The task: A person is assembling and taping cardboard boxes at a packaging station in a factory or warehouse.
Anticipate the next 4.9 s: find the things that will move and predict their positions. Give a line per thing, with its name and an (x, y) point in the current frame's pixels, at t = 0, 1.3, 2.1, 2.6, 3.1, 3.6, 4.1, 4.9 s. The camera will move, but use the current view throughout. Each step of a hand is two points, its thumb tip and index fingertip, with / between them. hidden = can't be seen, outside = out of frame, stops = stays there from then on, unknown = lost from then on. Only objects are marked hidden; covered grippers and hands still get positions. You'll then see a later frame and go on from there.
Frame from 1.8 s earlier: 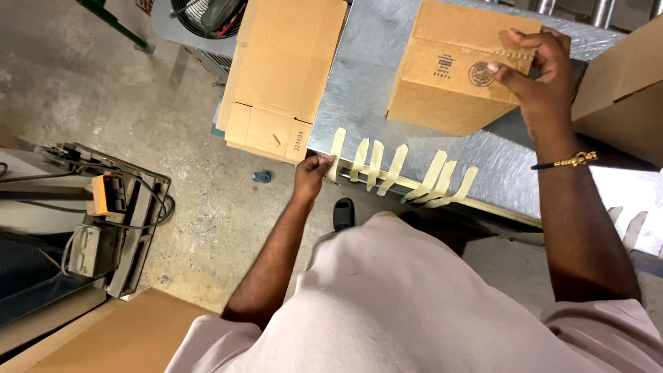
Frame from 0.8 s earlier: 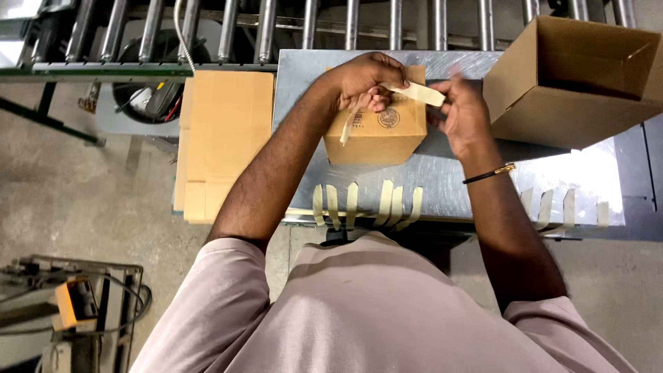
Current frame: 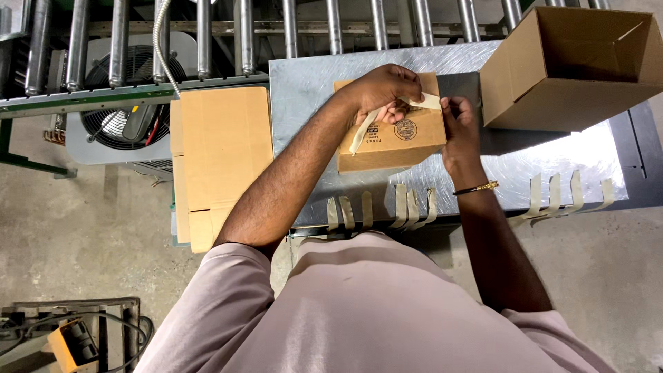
small printed cardboard box: (392, 124) (383, 120) (384, 120) (543, 126) outside (613, 55) stops
long narrow cardboard box: (226, 166) (226, 166) (226, 166) (226, 166) (226, 166) (226, 166) (223, 167) (312, 175)
left hand: (424, 99)/(418, 99) (342, 116)/(324, 119) (332, 118)/(333, 109) (437, 201)/(446, 90) outside (522, 106)/(499, 114) (231, 229)/(223, 247) (196, 249)/(181, 228)
right hand: (443, 101)/(446, 103) (407, 128)/(427, 80) (414, 154)/(426, 126) outside/(585, 87) outside outside (471, 183)/(464, 178) (402, 169)/(418, 115)

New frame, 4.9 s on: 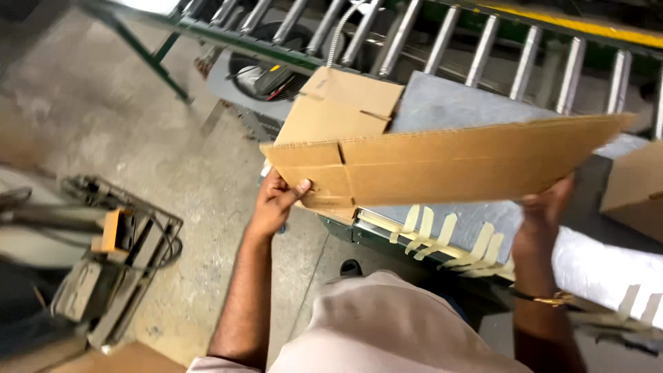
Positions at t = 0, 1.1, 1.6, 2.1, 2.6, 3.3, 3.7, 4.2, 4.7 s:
long narrow cardboard box: (435, 164) (599, 155) (539, 160) (540, 162) (536, 167) (547, 165) (549, 162) (543, 171) (540, 176)
long masking tape strip: (634, 304) (634, 304) (634, 304) (634, 304) (634, 304) (634, 304) (627, 320) (619, 164) (557, 150)
left hand: (307, 179)/(301, 159) (528, 165)/(514, 104) (474, 143)/(457, 108) (482, 149)/(484, 106) (493, 150)/(494, 132) (537, 198)/(555, 137) (544, 198)/(551, 135) (552, 156)/(544, 147) (509, 120)/(500, 120)
right hand: (524, 194)/(559, 156) (659, 203)/outside (612, 179)/outside (602, 181)/outside (599, 178)/(618, 169) (627, 323)/(609, 325) (627, 330)/(628, 337) (607, 161)/(600, 148) (561, 159)/(544, 137)

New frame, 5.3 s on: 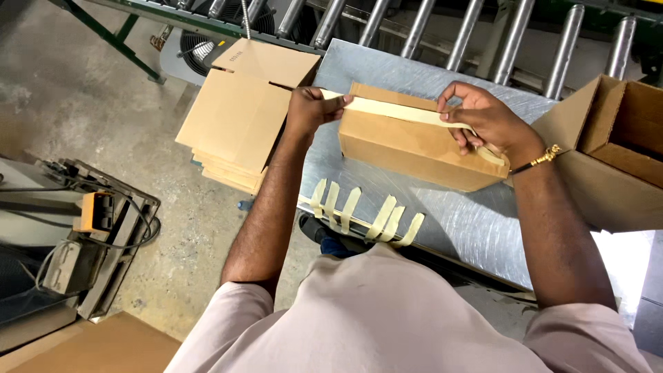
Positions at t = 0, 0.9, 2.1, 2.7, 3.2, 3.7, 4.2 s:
long narrow cardboard box: (416, 137) (424, 134) (416, 139) (414, 141) (414, 140) (407, 145) (451, 146)
long masking tape strip: (414, 115) (428, 122) (416, 137) (416, 140) (415, 137) (408, 141) (457, 136)
left hand: (348, 98)/(331, 108) (355, 109)/(361, 110) (352, 101)/(355, 107) (351, 100)/(360, 105) (337, 105)/(343, 87) (332, 127)/(329, 114) (366, 131)/(352, 76)
right hand: (440, 120)/(436, 106) (486, 137)/(488, 121) (477, 159)/(498, 162) (484, 162)/(500, 176) (501, 176)/(491, 180) (474, 202)/(504, 166) (508, 216)/(537, 196)

